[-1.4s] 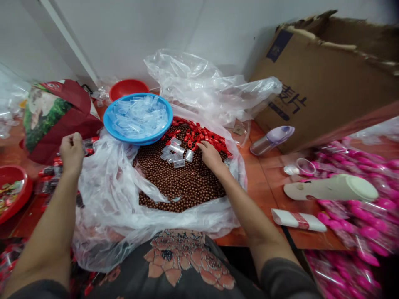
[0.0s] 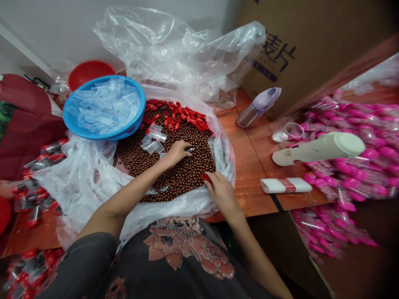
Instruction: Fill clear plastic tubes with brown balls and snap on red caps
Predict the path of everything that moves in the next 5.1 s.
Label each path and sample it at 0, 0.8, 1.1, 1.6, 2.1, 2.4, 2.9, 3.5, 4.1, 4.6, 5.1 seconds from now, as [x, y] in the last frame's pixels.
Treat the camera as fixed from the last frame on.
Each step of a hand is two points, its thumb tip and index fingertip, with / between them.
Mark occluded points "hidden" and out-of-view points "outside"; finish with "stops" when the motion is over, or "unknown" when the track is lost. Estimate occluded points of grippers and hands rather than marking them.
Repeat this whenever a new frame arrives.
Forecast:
clear plastic tube: [190, 150] [189, 155] [187, 160] [186, 164] [185, 163] [185, 173] [178, 175] [179, 176] [164, 181] hidden hidden
red cap: [205, 177] [207, 153] [192, 157] [191, 161] [189, 158] [185, 164] [180, 166] [179, 166] [163, 172] hidden hidden
left hand: [190, 155]/[193, 148] [190, 163]/[192, 151] [188, 168]/[190, 156] [187, 169]/[191, 159] [188, 168]/[190, 159] [181, 156]/[192, 163] [177, 158]/[188, 156] [176, 155]/[186, 170] [160, 162]/[170, 162] [37, 140]/[37, 133] [170, 166]/[170, 157]
right hand: [206, 179]/[203, 172] [207, 158]/[207, 147] [195, 161]/[191, 151] [198, 159]/[191, 158] [183, 174]/[188, 155] [182, 178]/[184, 160] [190, 165]/[195, 156] [173, 183]/[176, 159] [163, 190]/[162, 165] [179, 132]/[174, 127] [188, 146]/[187, 142]

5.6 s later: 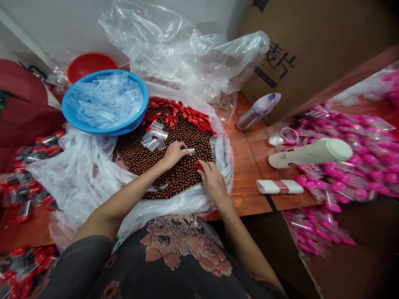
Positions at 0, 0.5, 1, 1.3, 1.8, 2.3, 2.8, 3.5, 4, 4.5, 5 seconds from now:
clear plastic tube: [189, 151] [204, 150] [199, 154] [188, 158] [191, 163] [181, 173] [179, 175] [180, 173] [182, 178] [132, 166] hidden
red cap: [199, 165] [211, 161] [210, 151] [213, 153] [196, 158] [185, 165] [184, 167] [184, 165] [184, 168] [133, 156] hidden
left hand: [192, 151]/[188, 151] [204, 154]/[204, 151] [198, 159]/[197, 155] [189, 161]/[188, 158] [190, 166]/[191, 163] [184, 157]/[187, 158] [181, 161]/[188, 155] [181, 156]/[188, 150] [184, 161]/[190, 157] [123, 150]/[135, 150] [81, 135]/[84, 127]
right hand: [200, 170]/[198, 160] [212, 167]/[211, 157] [213, 156]/[211, 146] [215, 158]/[216, 144] [198, 167]/[195, 153] [186, 173]/[187, 155] [196, 158]/[194, 155] [197, 166]/[196, 162] [176, 183]/[183, 163] [175, 179]/[176, 156] [169, 127]/[168, 122]

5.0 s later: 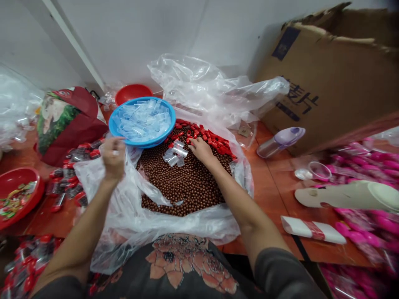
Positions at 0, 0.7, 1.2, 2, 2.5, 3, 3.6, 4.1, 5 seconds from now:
clear plastic tube: hidden hidden [201, 172] [214, 170] [211, 174] [211, 180] [208, 182] [207, 185] [201, 185]
red cap: hidden [221, 172] [226, 179] [229, 184] [228, 180] [216, 172] [215, 177] [212, 180] [205, 182]
left hand: [124, 145]/[127, 138] [196, 175]/[196, 172] [201, 172]/[205, 169] [215, 173]/[215, 168] [211, 178]/[211, 168] [209, 187]/[213, 176] [205, 187]/[209, 178] [204, 189]/[208, 180] [205, 189]/[208, 177]
right hand: [191, 146]/[190, 142] [219, 178]/[222, 166] [223, 184]/[226, 174] [231, 186]/[235, 184] [231, 183]/[230, 177] [222, 175]/[221, 163] [220, 181]/[217, 171] [216, 186]/[214, 176] [215, 193]/[207, 188]

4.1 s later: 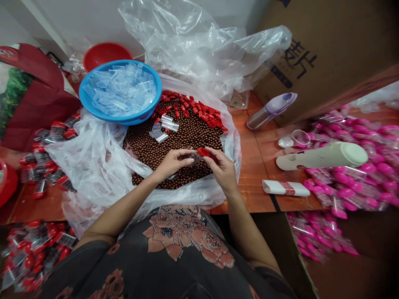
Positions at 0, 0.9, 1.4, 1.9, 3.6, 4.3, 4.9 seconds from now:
clear plastic tube: [196, 157] [190, 157] [191, 169] [189, 168] hidden hidden hidden
red cap: [202, 152] [195, 154] [195, 161] [191, 159] hidden hidden hidden
clear plastic tube: hidden hidden hidden hidden hidden [173, 154] [193, 157]
red cap: hidden hidden hidden hidden [199, 126] [210, 154] [210, 173]
left hand: [194, 161]/[198, 153] [195, 160]/[197, 149] [194, 156]/[203, 160] [187, 147]/[198, 160] unknown
right hand: [206, 157]/[203, 147] [205, 164]/[197, 160] [200, 161]/[206, 152] [184, 175]/[191, 155] [205, 126]/[203, 121] [213, 152]/[218, 146] [210, 176]/[211, 177]

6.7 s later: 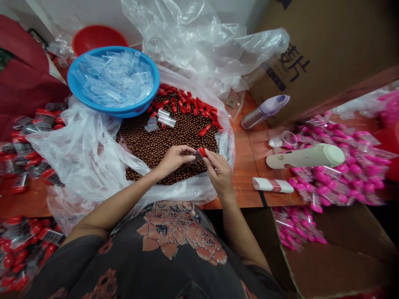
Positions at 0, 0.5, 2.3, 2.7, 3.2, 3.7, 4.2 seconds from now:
clear plastic tube: [198, 155] [189, 167] hidden hidden hidden hidden hidden
red cap: [202, 152] [192, 159] hidden hidden hidden hidden hidden
clear plastic tube: hidden hidden hidden [155, 125] [187, 146] [189, 147] [205, 145]
red cap: [204, 131] [204, 131] [204, 131] [201, 133] [214, 155] [219, 153] [223, 152]
left hand: [196, 158]/[197, 153] [191, 146]/[197, 152] [55, 92]/[46, 87] [156, 132]/[155, 129] [186, 150]/[188, 143] [190, 149]/[192, 146] [202, 149]/[202, 146]
right hand: [203, 161]/[202, 148] [184, 173]/[188, 154] [206, 140]/[203, 135] [197, 134]/[198, 130] [212, 158]/[212, 149] [219, 159]/[219, 150] [222, 155]/[224, 147]

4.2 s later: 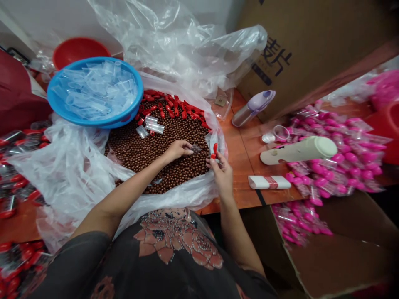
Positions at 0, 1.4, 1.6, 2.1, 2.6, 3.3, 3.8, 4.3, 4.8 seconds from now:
clear plastic tube: [195, 149] [197, 154] [198, 155] [192, 157] [190, 158] [173, 175] [163, 177] hidden hidden
red cap: [214, 154] [211, 150] [206, 147] [192, 149] [192, 153] [175, 165] [162, 168] hidden hidden
left hand: [193, 153]/[193, 150] [195, 157]/[197, 151] [194, 158]/[197, 151] [190, 160]/[193, 153] [190, 164]/[190, 156] [175, 156]/[183, 163] [161, 156]/[170, 156] outside [140, 139]/[147, 135]
right hand: [212, 159]/[214, 150] [212, 155]/[213, 146] [209, 153]/[207, 144] [200, 156]/[196, 148] [189, 162]/[192, 148] [175, 180]/[180, 158] [163, 183]/[161, 160] [177, 143]/[171, 137] [185, 127]/[184, 126]

